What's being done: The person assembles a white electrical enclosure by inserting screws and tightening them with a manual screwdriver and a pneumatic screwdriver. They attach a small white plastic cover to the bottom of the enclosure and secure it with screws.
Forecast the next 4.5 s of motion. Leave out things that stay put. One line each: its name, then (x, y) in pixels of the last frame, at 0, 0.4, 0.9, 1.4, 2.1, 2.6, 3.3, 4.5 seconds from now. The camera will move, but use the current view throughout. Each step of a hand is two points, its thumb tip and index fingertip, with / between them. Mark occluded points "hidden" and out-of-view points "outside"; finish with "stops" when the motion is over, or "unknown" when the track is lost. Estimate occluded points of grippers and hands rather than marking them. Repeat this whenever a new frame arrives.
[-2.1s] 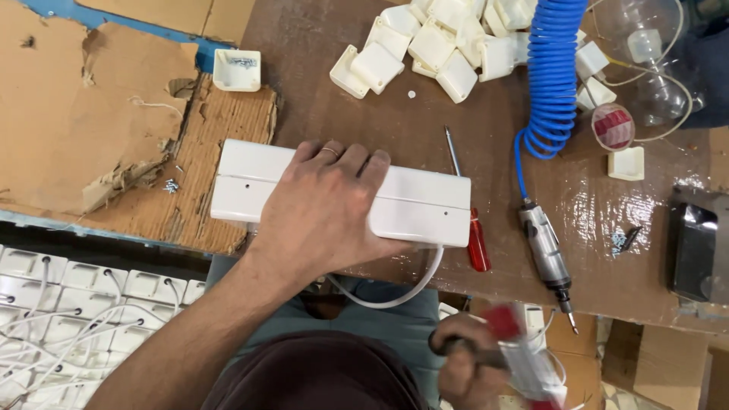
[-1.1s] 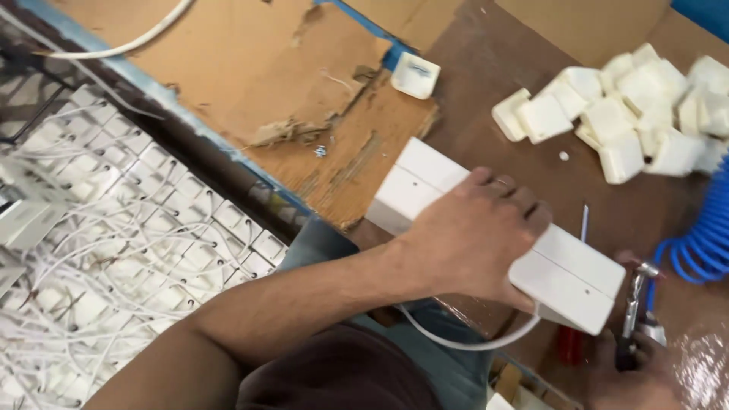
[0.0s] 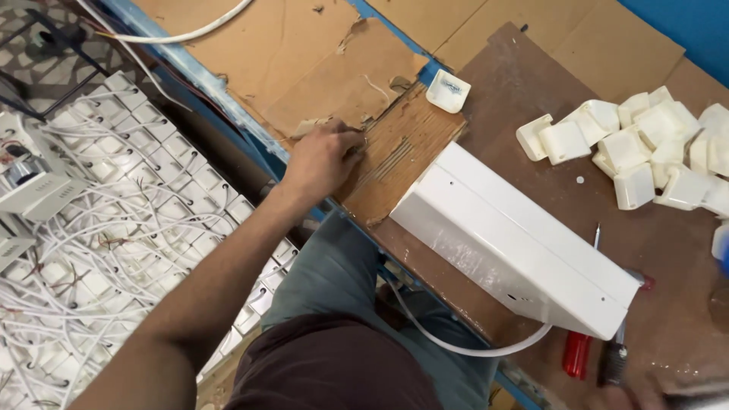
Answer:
silver pneumatic screwdriver with blue coiled hose: (697, 401) outside outside outside outside outside outside outside
small metal screw: hidden hidden hidden hidden (529, 360) (531, 353) (623, 313) hidden
left hand: (362, 151)/(362, 140) (367, 158)/(370, 155) (369, 165)/(376, 158) (377, 174)/(376, 169) (516, 354)/(521, 357) (518, 349)/(524, 351) (614, 326)/(660, 277) (611, 323)/(652, 269)
right hand: (675, 337)/(648, 314) outside outside/(722, 401) outside/(711, 401) outside outside outside outside

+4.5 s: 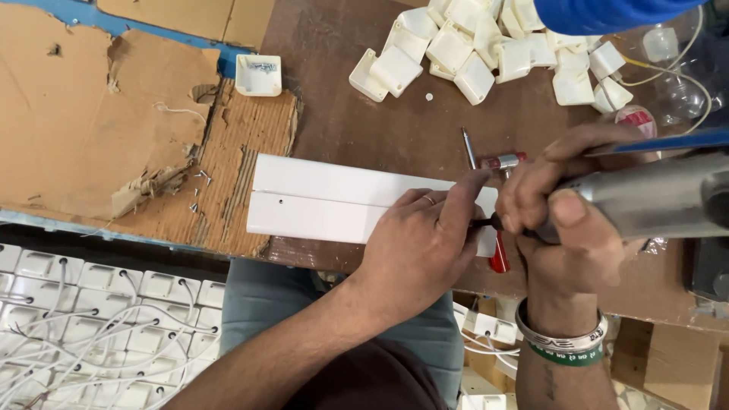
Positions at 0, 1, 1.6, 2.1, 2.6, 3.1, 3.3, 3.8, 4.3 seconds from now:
silver pneumatic screwdriver with blue coiled hose: (638, 199) (628, 194) (618, 182) (619, 178) (615, 179) (620, 172) (617, 167) (620, 168) (624, 177)
left hand: (474, 235)/(480, 169) (480, 241)/(478, 164) (477, 262)/(461, 212) (476, 260)/(461, 209) (476, 260)/(460, 205) stops
right hand: (563, 199)/(560, 147) (564, 189)/(567, 165) (554, 189)/(549, 160) (542, 185)/(547, 161) (525, 185)/(534, 162) (540, 184)/(541, 161) (533, 182)/(533, 153) (543, 183)/(548, 159) (544, 189)/(549, 168)

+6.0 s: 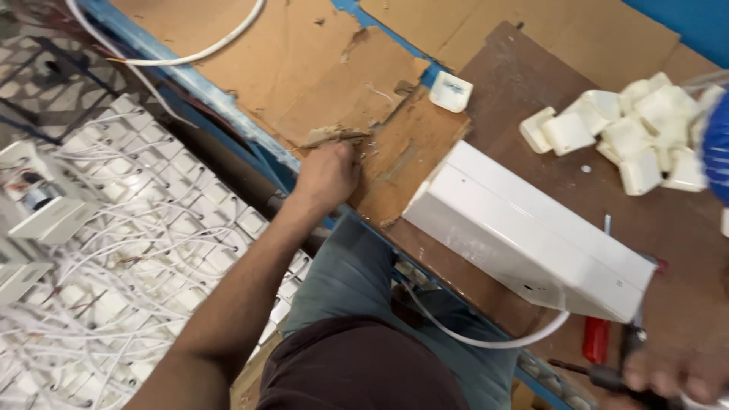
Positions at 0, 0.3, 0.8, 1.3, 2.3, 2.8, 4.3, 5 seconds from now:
silver pneumatic screwdriver with blue coiled hose: (689, 399) outside outside (696, 388) (677, 352) (620, 141) (562, 118) (544, 113)
small metal screw: hidden hidden (492, 321) (492, 317) (490, 303) (470, 181) (475, 179) (471, 175)
left hand: (355, 166)/(345, 163) (369, 187)/(369, 180) (477, 326)/(485, 324) (477, 315)/(489, 309) (476, 304)/(484, 293) (476, 201)/(464, 138) (486, 183)/(469, 171) (483, 179)/(468, 165)
right hand: (713, 383)/(691, 396) outside outside (720, 391)/(704, 346) (717, 360)/(675, 326) (614, 143)/(593, 123) (528, 126)/(553, 104) (507, 125)/(535, 101)

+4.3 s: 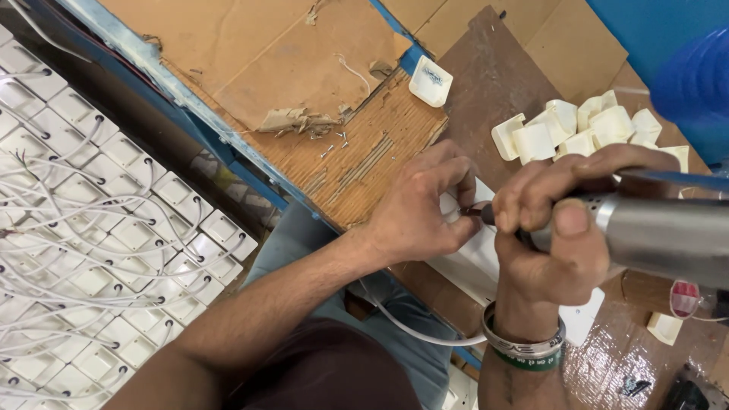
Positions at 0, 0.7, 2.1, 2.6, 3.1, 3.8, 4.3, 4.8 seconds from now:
white rectangular enclosure with cable: (492, 253) (488, 249) (485, 246) (487, 247) (513, 263) (488, 270) (488, 266) (491, 274)
silver pneumatic screwdriver with blue coiled hose: (638, 231) (617, 212) (605, 197) (618, 194) outside (582, 397) (570, 383) (570, 383)
left hand: (471, 216)/(458, 202) (470, 211)/(458, 195) (471, 214)/(458, 194) (471, 211)/(460, 194) (490, 235)/(481, 182) (466, 207)/(482, 181) (436, 228)/(438, 169) (452, 227)/(456, 175)
right hand: (567, 201)/(594, 171) (535, 186)/(570, 158) (530, 174)/(562, 151) (537, 172)/(568, 145) (628, 188)/(640, 164) (567, 384)/(599, 405) (537, 367)/(594, 344) (464, 333)/(496, 316)

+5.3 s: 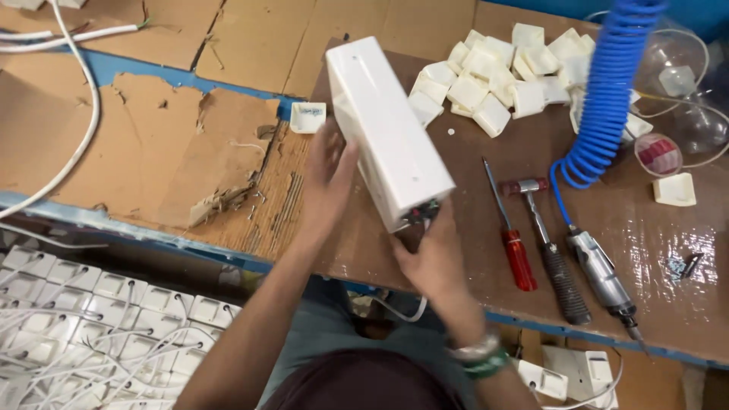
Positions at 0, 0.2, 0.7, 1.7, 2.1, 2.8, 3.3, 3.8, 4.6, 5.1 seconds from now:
red-handled screwdriver: (507, 225) (507, 225) (507, 225) (496, 250) (482, 270) (405, 295) (423, 298) (425, 297) (437, 293) (454, 287)
small white plastic cover: (491, 115) (491, 115) (510, 158) (354, 230) stops
left hand: (352, 151)/(333, 127) (326, 255)/(317, 234) (381, 302)/(382, 286) (336, 235)/(321, 207) (245, 218)/(240, 211) (325, 245)/(322, 240) (342, 250)/(338, 244) (254, 210)/(253, 204) (265, 211)/(259, 211) (297, 215)/(290, 212)
right hand: (403, 231)/(447, 191) (441, 181)/(446, 155) (510, 175)/(523, 158) (497, 261)/(501, 252) (486, 288)/(482, 277) (423, 327)/(429, 296) (438, 328)/(449, 300) (442, 325)/(454, 298) (452, 324)/(464, 296) (465, 320)/(481, 292)

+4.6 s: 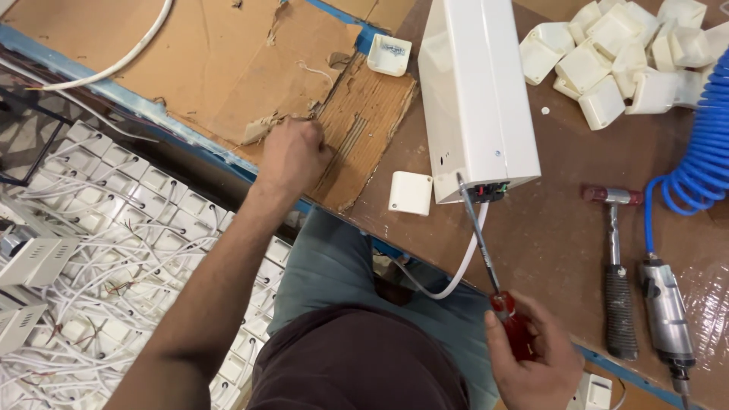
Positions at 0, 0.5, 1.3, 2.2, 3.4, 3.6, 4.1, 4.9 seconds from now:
red-handled screwdriver: (496, 287) (515, 287) (520, 287) (490, 311) (535, 329) (533, 326) (537, 324) (550, 310)
small white plastic cover: (410, 194) (410, 194) (416, 198) (417, 222) (463, 232) (463, 228) (472, 218) (493, 194)
left hand: (321, 146)/(315, 144) (354, 158)/(348, 152) (426, 185)/(427, 170) (412, 234)/(411, 209) (461, 248)/(469, 227) (467, 238)/(472, 230) (469, 220)/(473, 215) (496, 202)/(481, 199)
right hand: (494, 316)/(516, 292) (510, 318)/(537, 294) (512, 318)/(542, 298) (496, 352)/(514, 321) (538, 368)/(561, 340) (535, 366)/(558, 338) (539, 367)/(563, 341) (546, 349)/(570, 325)

